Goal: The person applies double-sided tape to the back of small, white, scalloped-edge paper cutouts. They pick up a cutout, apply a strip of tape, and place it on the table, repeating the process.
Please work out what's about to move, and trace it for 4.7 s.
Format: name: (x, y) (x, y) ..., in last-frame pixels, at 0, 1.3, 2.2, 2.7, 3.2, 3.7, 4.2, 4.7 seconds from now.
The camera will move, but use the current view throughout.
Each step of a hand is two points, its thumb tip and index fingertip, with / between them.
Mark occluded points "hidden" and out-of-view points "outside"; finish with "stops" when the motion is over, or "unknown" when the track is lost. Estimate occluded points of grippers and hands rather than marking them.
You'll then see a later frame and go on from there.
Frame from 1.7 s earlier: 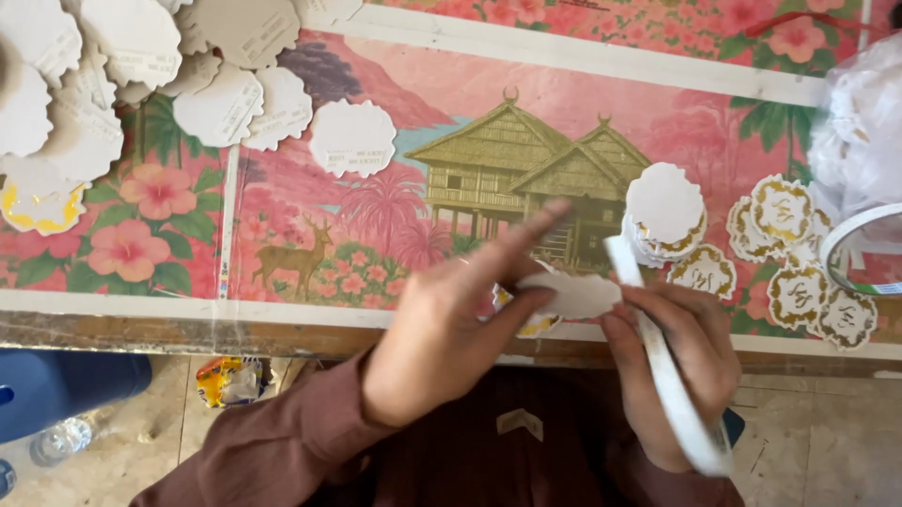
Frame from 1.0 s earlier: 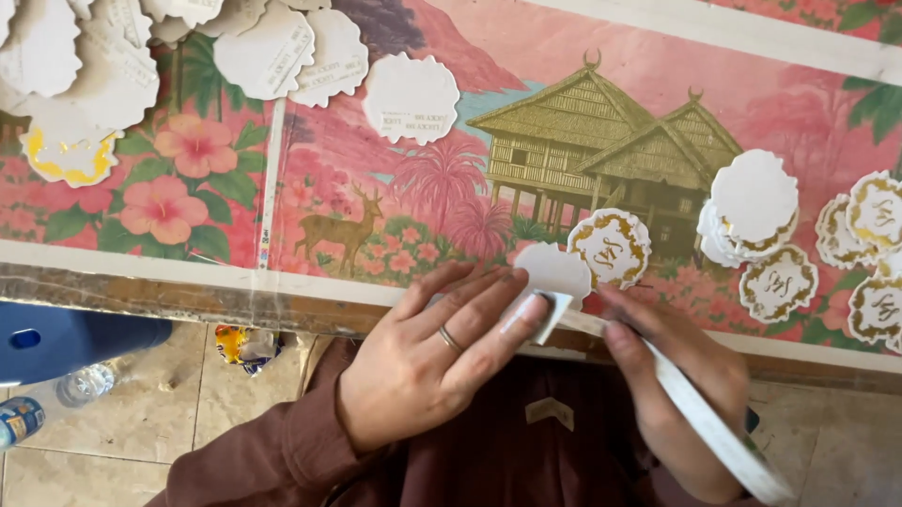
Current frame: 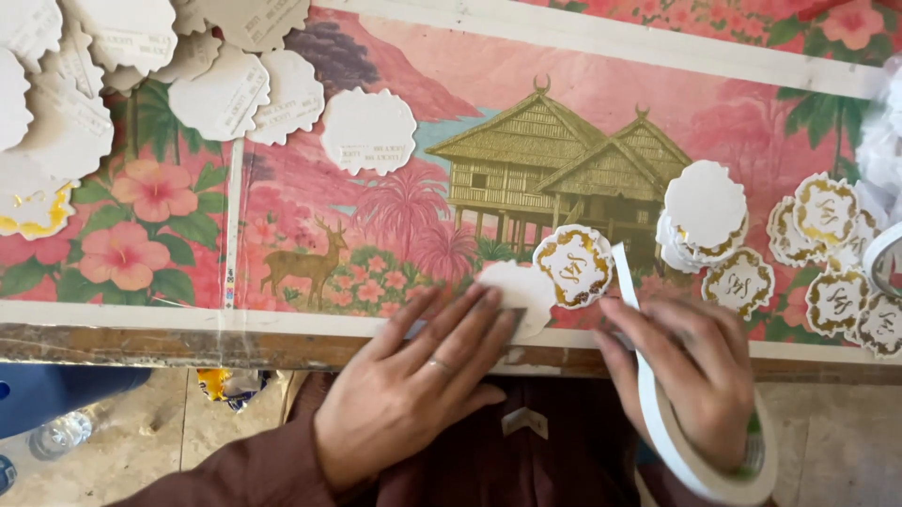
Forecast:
roll of double-sided tape: (700, 422) (761, 429) (782, 431) (765, 455) (802, 459) (813, 453) (812, 422) (801, 411)
scalloped white and gold paper cutout: (514, 296) (378, 194) stops
scalloped white and gold paper cutout: (574, 266) (616, 300) (649, 296) (667, 324) (684, 332) (683, 329) (689, 295) (676, 291)
scalloped white and gold paper cutout: hidden hidden hidden hidden (628, 346) (622, 325) (600, 265) (554, 231)
left hand: (512, 385)/(514, 314) (628, 325)/(619, 192) (618, 306)/(601, 202) (640, 334)/(616, 222) (634, 330)/(625, 229) (631, 320)/(618, 218) (584, 265)/(553, 156) (619, 288)/(614, 168)
right hand: (595, 330)/(608, 300) (663, 331)/(673, 312) (731, 314)/(748, 301) (686, 342)/(757, 314) (722, 335)/(754, 328) (737, 338)/(751, 323) (741, 315)/(751, 320) (725, 304)/(730, 319)

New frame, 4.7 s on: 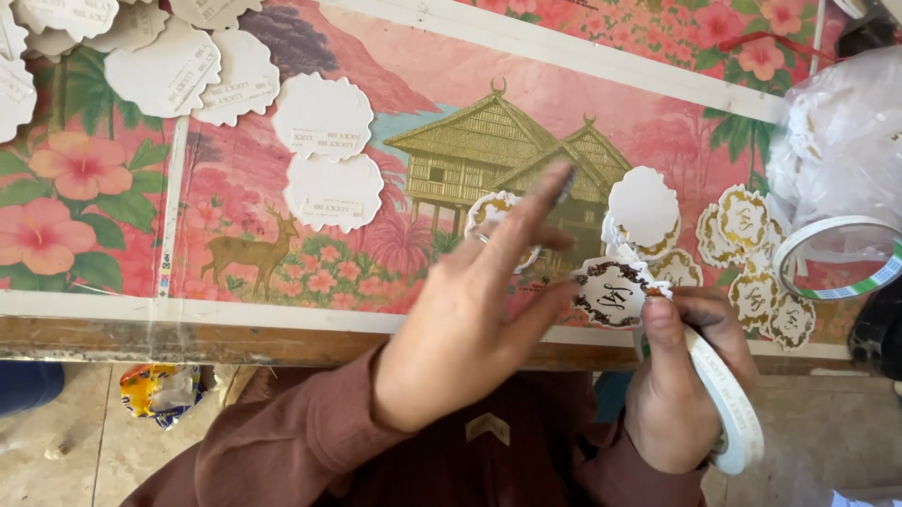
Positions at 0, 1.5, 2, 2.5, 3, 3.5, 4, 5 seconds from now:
roll of double-sided tape: (722, 397) (681, 381) (648, 364) (633, 420) (678, 421) (677, 423) (679, 433) (665, 441)
scalloped white and gold paper cutout: (616, 292) (593, 315) (577, 326) (540, 305) (514, 309) (503, 339) (503, 330) (497, 325)
left hand: (565, 284)/(559, 168) (576, 320)/(586, 224) (579, 336)/(608, 272) (519, 296)/(503, 196) (485, 305)/(503, 243) (466, 348)/(515, 330) (466, 348)/(510, 336) (483, 331)/(512, 270)
right hand: (657, 302)/(663, 317) (601, 315)/(605, 313) (604, 331)/(596, 304) (565, 331)/(565, 312) (629, 334)/(640, 312) (629, 337)/(647, 314) (640, 338)/(673, 312) (579, 367)/(580, 326)

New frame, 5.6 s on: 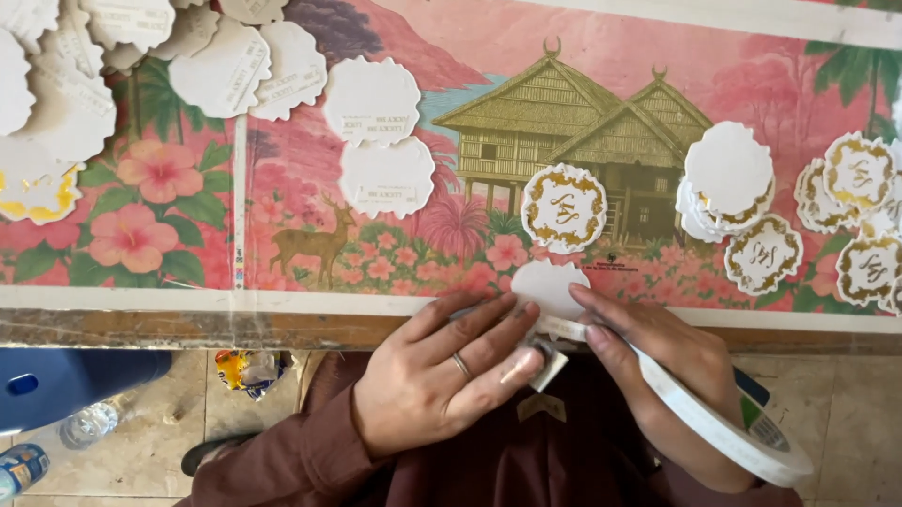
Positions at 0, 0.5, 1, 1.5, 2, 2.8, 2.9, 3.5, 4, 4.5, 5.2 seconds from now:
roll of double-sided tape: (733, 422) (733, 428) (744, 434) (752, 427) (733, 420) (764, 422) (767, 419) (771, 429) (680, 435) (687, 429) (736, 430)
scalloped white and gold paper cutout: (550, 294) (550, 293) (525, 349) (304, 174) stops
scalloped white and gold paper cutout: (564, 208) (564, 208) (564, 208) (564, 208) (578, 226) (575, 221) (589, 224) (557, 297) (551, 284) (558, 281) (553, 296)
left hand: (512, 371)/(537, 346) (561, 386)/(559, 317) (505, 398)/(562, 406) (517, 229)/(588, 143) (556, 220)/(643, 172) (555, 272)/(637, 245) (556, 266)/(629, 221) (527, 319)/(571, 264) (504, 353)/(541, 319) (526, 345)/(568, 307) (539, 380)/(589, 346)
right hand: (594, 337)/(578, 292) (629, 327)/(636, 309) (694, 376)/(715, 350) (688, 345)/(702, 323) (663, 344)/(662, 319) (688, 346)/(709, 313) (699, 347)/(725, 310) (664, 341)/(670, 299) (577, 324)/(574, 284) (588, 313)/(602, 287) (678, 353)/(704, 338)

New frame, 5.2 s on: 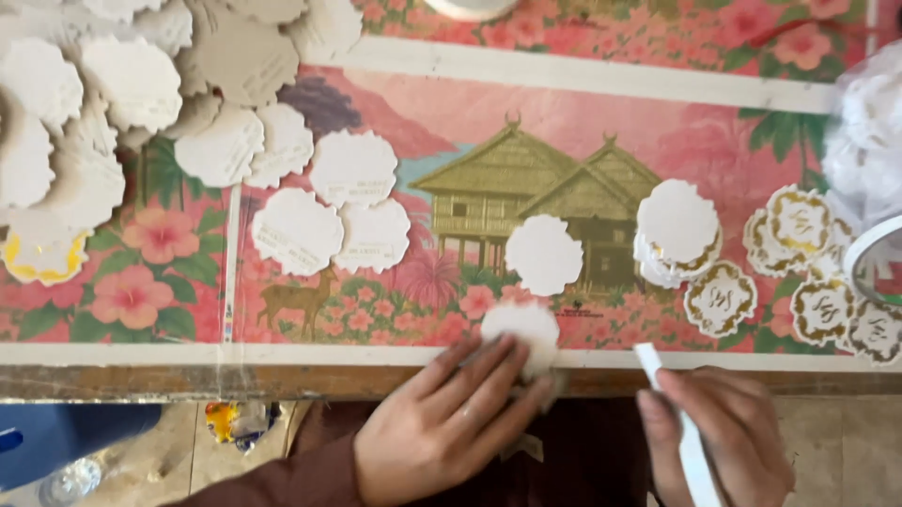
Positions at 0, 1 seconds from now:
roll of double-sided tape: (698, 465) (741, 468)
scalloped white and gold paper cutout: (519, 338) (294, 174)
scalloped white and gold paper cutout: (544, 255) (577, 279)
left hand: (511, 418)/(556, 384) (547, 279)/(567, 182)
right hand: (643, 390)/(664, 375) (667, 364)/(675, 338)

